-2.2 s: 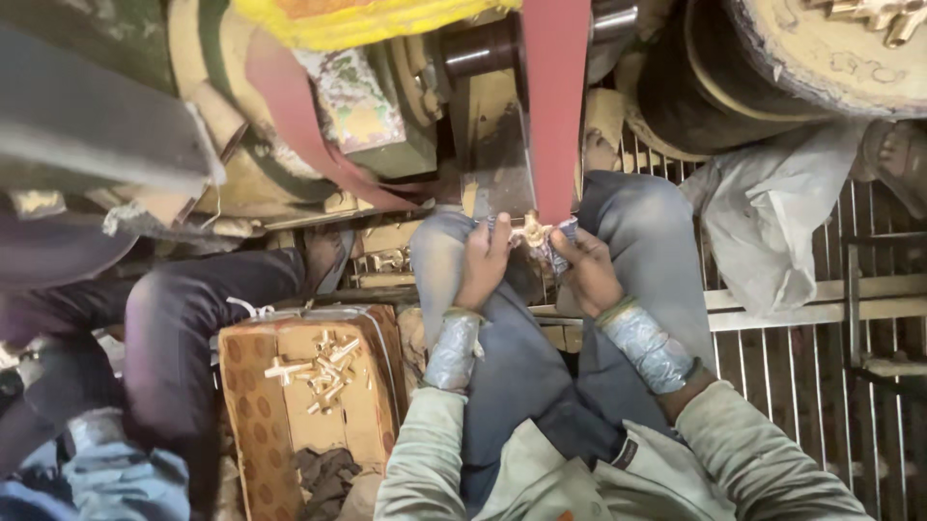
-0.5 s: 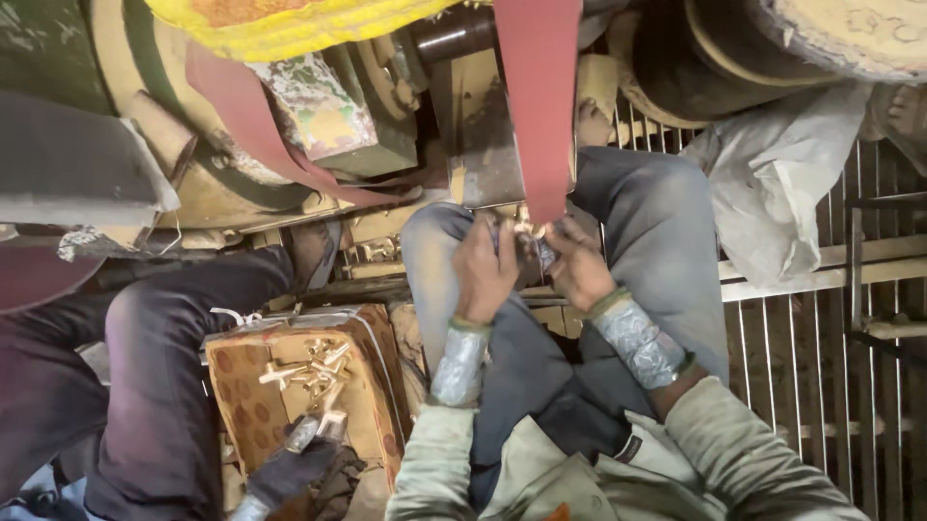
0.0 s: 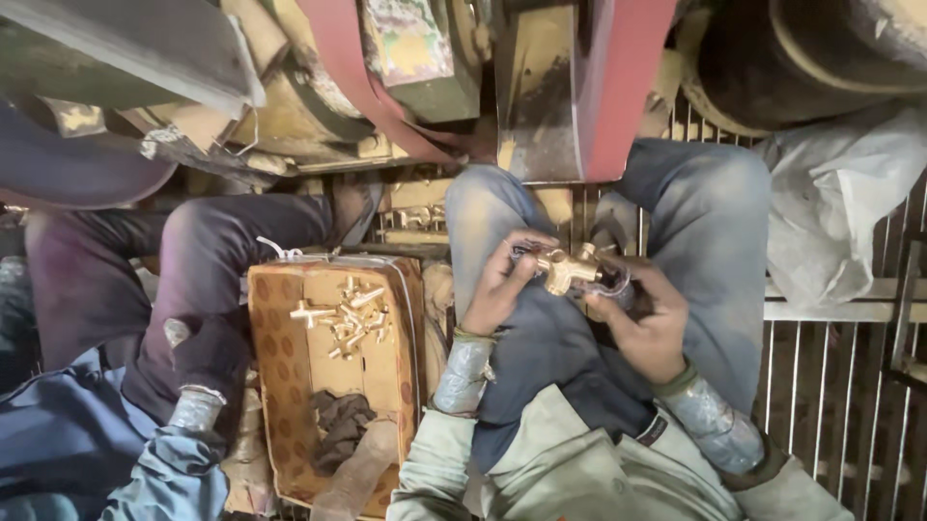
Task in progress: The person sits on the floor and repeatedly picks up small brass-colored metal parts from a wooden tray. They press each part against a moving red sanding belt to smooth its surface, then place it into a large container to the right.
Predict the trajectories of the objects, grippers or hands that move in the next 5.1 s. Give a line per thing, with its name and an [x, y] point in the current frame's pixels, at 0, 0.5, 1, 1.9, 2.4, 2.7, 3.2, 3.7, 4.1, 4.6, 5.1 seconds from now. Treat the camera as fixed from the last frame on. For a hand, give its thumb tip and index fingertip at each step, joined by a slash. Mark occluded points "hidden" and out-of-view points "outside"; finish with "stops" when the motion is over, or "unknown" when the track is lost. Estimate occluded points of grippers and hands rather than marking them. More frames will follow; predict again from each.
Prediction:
brass cross-shaped fitting: [565, 269] [567, 252] [577, 195] [564, 247] [573, 258] [585, 258] [612, 251] [615, 194] [612, 190] [613, 187] [607, 238]
small patterned cloth pad: [527, 258] [528, 240] [538, 186] [529, 228] [526, 238] [535, 253] [553, 250] [570, 202] [571, 192] [573, 188] [552, 264]
dark patterned cloth rag: [608, 279] [615, 257] [611, 208] [610, 269] [619, 277] [622, 265] [649, 256] [652, 188] [648, 186] [649, 182] [645, 228]
left hand: [531, 257]/[548, 241] [536, 240]/[548, 229] [550, 181]/[555, 183] [537, 228]/[551, 222] [543, 247]/[554, 229] [558, 262]/[558, 236] [569, 266]/[575, 225] [580, 199]/[587, 192] [581, 187]/[587, 184] [587, 184]/[589, 182] [568, 272]/[558, 233]
right hand: [590, 295]/[605, 261] [596, 276]/[614, 237] [603, 201]/[603, 189] [589, 277]/[610, 254] [596, 287]/[616, 253] [602, 283]/[622, 243] [629, 271]/[638, 234] [631, 203]/[642, 180] [627, 194]/[638, 167] [635, 187]/[626, 173] [628, 250]/[624, 218]

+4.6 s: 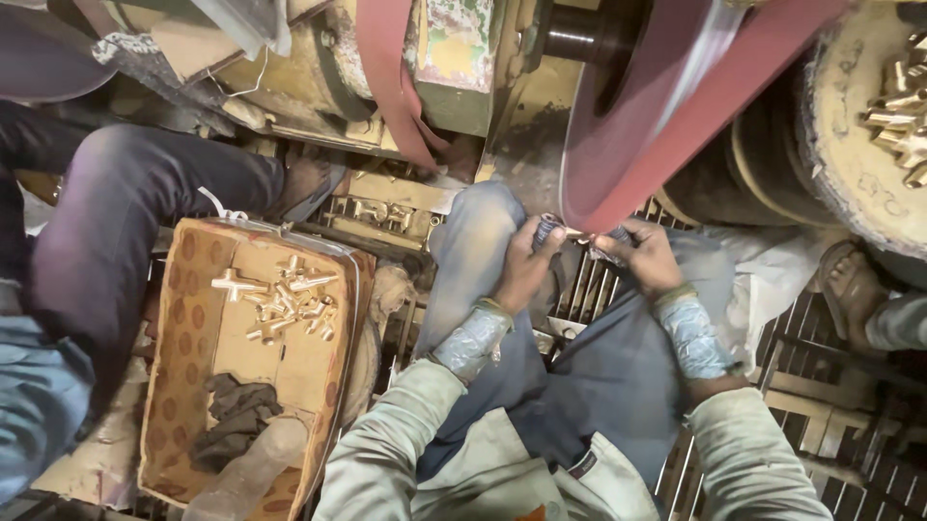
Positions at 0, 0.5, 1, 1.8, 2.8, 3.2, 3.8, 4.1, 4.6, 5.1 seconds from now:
brass cross-shaped fitting: [582, 237] [581, 284] [572, 294] [561, 320] [584, 240] [587, 226] [583, 257] [575, 312] [561, 332] [592, 275]
small patterned cloth pad: [547, 230] [537, 299] [519, 304] [533, 277] [553, 242] [556, 229] [536, 262] [531, 285] [507, 299] [539, 270]
dark patterned cloth rag: [613, 240] [608, 281] [604, 293] [573, 341] [608, 253] [611, 236] [600, 284] [596, 327] [594, 321] [615, 278]
left hand: [562, 230]/[561, 228] [551, 310]/[549, 271] [533, 321]/[529, 282] [528, 269]/[548, 274] [571, 244]/[566, 228] [572, 230]/[563, 217] [548, 274]/[549, 248] [528, 281]/[554, 282] [528, 306]/[531, 304] [551, 284]/[554, 255]
right hand: [601, 242]/[594, 227] [590, 298]/[592, 268] [589, 313]/[588, 281] [570, 346]/[559, 317] [601, 246]/[592, 236] [620, 211]/[615, 229] [609, 277]/[597, 276] [590, 339]/[586, 308] [593, 349]/[593, 308] [615, 290]/[617, 260]

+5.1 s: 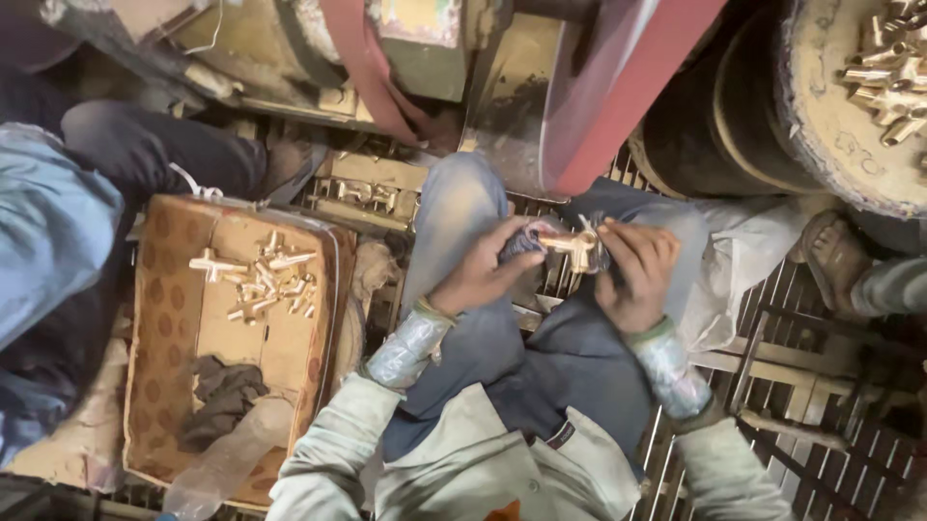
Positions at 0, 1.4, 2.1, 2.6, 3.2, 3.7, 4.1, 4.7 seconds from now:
brass cross-shaped fitting: [579, 246] [542, 263] [555, 262] [561, 208] [568, 203] [571, 255] [579, 214] [566, 205]
small patterned cloth pad: [527, 240] [502, 267] [519, 255] [530, 208] [529, 201] [531, 248] [536, 215] [536, 205]
dark patterned cloth rag: [603, 249] [564, 278] [577, 267] [593, 208] [593, 211] [593, 260] [611, 217] [599, 199]
left hand: [539, 254]/[542, 225] [529, 311]/[519, 284] [532, 269]/[538, 245] [547, 210]/[547, 206] [546, 205]/[546, 200] [545, 256]/[545, 238] [551, 227]/[548, 210] [553, 205]/[554, 200]
right hand: [603, 262]/[606, 230] [576, 279]/[557, 265] [583, 280]/[577, 249] [579, 222]/[579, 195] [588, 191]/[577, 201] [582, 273]/[593, 239] [603, 230]/[606, 200] [587, 196]/[581, 183]

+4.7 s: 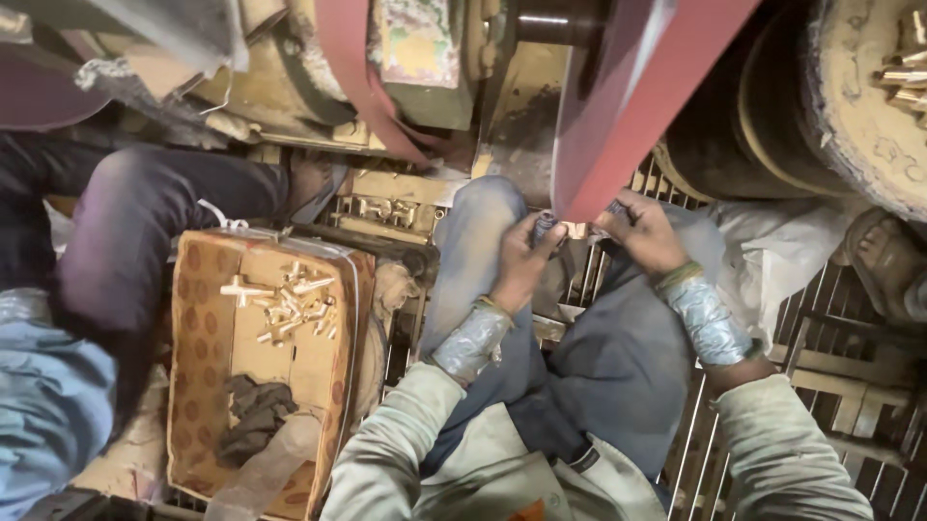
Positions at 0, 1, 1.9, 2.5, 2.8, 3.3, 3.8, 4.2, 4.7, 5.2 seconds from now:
brass cross-shaped fitting: [575, 229] [503, 355] [509, 387] [508, 368] [486, 388] [480, 361] [462, 361] [450, 373] [529, 349] [546, 329]
small patterned cloth pad: [545, 229] [455, 338] [454, 367] [443, 370] [443, 383] [424, 383] [406, 382] [392, 382] [497, 337] [525, 318]
dark patterned cloth rag: [608, 221] [498, 394] [560, 416] [540, 376] [582, 375] [544, 379] [526, 387] [547, 379] [550, 380] [585, 360]
left hand: [562, 229]/[562, 222] [456, 328]/[474, 326] [464, 359]/[469, 359] [465, 357]/[457, 362] [471, 365]/[455, 366] [486, 389]/[472, 371] [455, 405]/[452, 395] [424, 366]/[406, 354] [502, 316]/[514, 317] [524, 292]/[540, 301]
right hand: [595, 220]/[589, 206] [510, 372]/[485, 403] [535, 407]/[555, 392] [542, 383]/[548, 356] [555, 362]/[556, 340] [510, 368]/[505, 342] [493, 371]/[494, 345] [537, 358]/[526, 328] [537, 405]/[541, 345] [571, 387]/[570, 346]

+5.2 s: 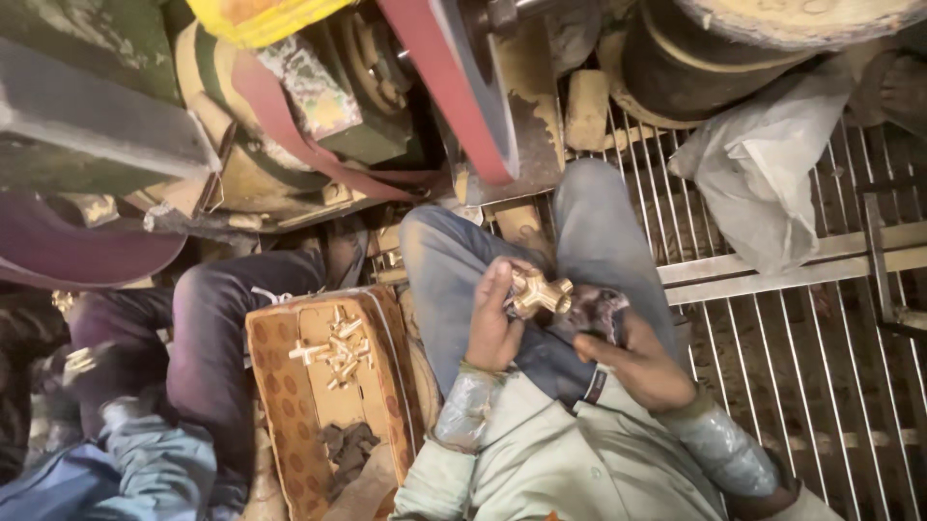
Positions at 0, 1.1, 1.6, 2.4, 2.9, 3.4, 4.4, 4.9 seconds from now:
brass cross-shaped fitting: hidden hidden hidden [412, 342] [383, 350] [418, 358] [480, 385] [463, 400]
small patterned cloth pad: [514, 289] [430, 294] [449, 288] [405, 368] [379, 367] [441, 382] [457, 358] [446, 365]
dark patterned cloth rag: [594, 314] [636, 94] [552, 235] [577, 251] [550, 243] [449, 327] [508, 364] [502, 373]
left hand: [504, 266]/[525, 270] [428, 280]/[435, 277] [456, 277]/[457, 270] [411, 358]/[417, 371] [379, 356]/[391, 359] [423, 364]/[447, 367] [443, 351]/[480, 351] [426, 355]/[462, 360]
right hand: [585, 343]/[578, 306] [627, 95]/[626, 92] [549, 252]/[554, 235] [561, 268]/[575, 239] [541, 256]/[547, 230] [461, 356]/[434, 308] [502, 346]/[493, 368] [499, 376]/[491, 371]

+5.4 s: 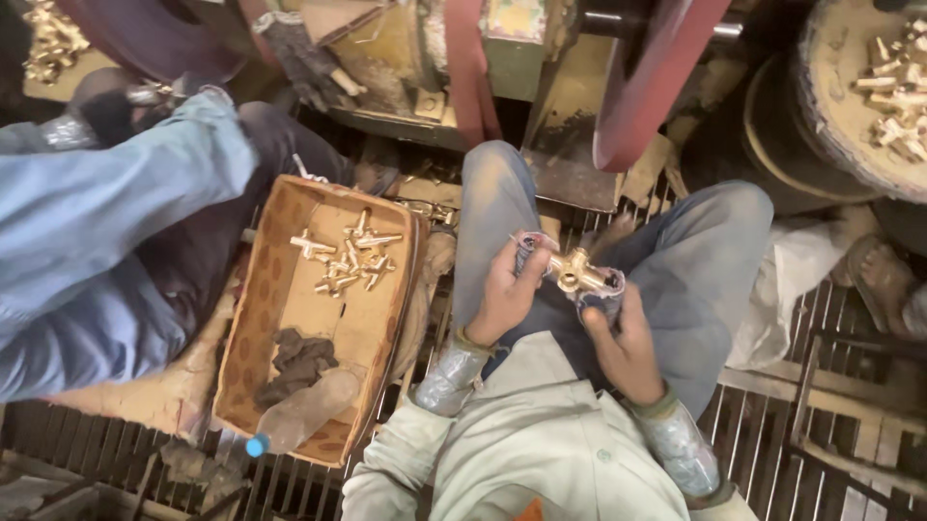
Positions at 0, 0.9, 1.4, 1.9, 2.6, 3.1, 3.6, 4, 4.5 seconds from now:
brass cross-shaped fitting: [574, 274] [571, 261] [570, 244] [562, 225] [614, 234] [607, 242] [618, 211] [608, 207] [605, 218]
small patterned cloth pad: [530, 252] [546, 243] [532, 242] [531, 234] [578, 222] [576, 243] [581, 218] [574, 212] [582, 226]
dark patterned cloth rag: [603, 294] [620, 307] [567, 308] [617, 288] [633, 251] [632, 259] [636, 223] [625, 217] [635, 220]
left hand: [544, 250]/[552, 248] [542, 242]/[562, 240] [546, 245]/[549, 231] [550, 238]/[544, 214] [594, 220]/[588, 225] [577, 241]/[582, 233] [590, 216]/[590, 210] [580, 205]/[586, 209] [580, 212]/[589, 212]
right hand: [591, 309]/[600, 278] [585, 311]/[622, 276] [542, 321]/[580, 258] [615, 303]/[610, 280] [632, 247]/[629, 250] [618, 258]/[622, 243] [626, 223]/[625, 209] [616, 216]/[619, 207] [618, 217]/[637, 214]

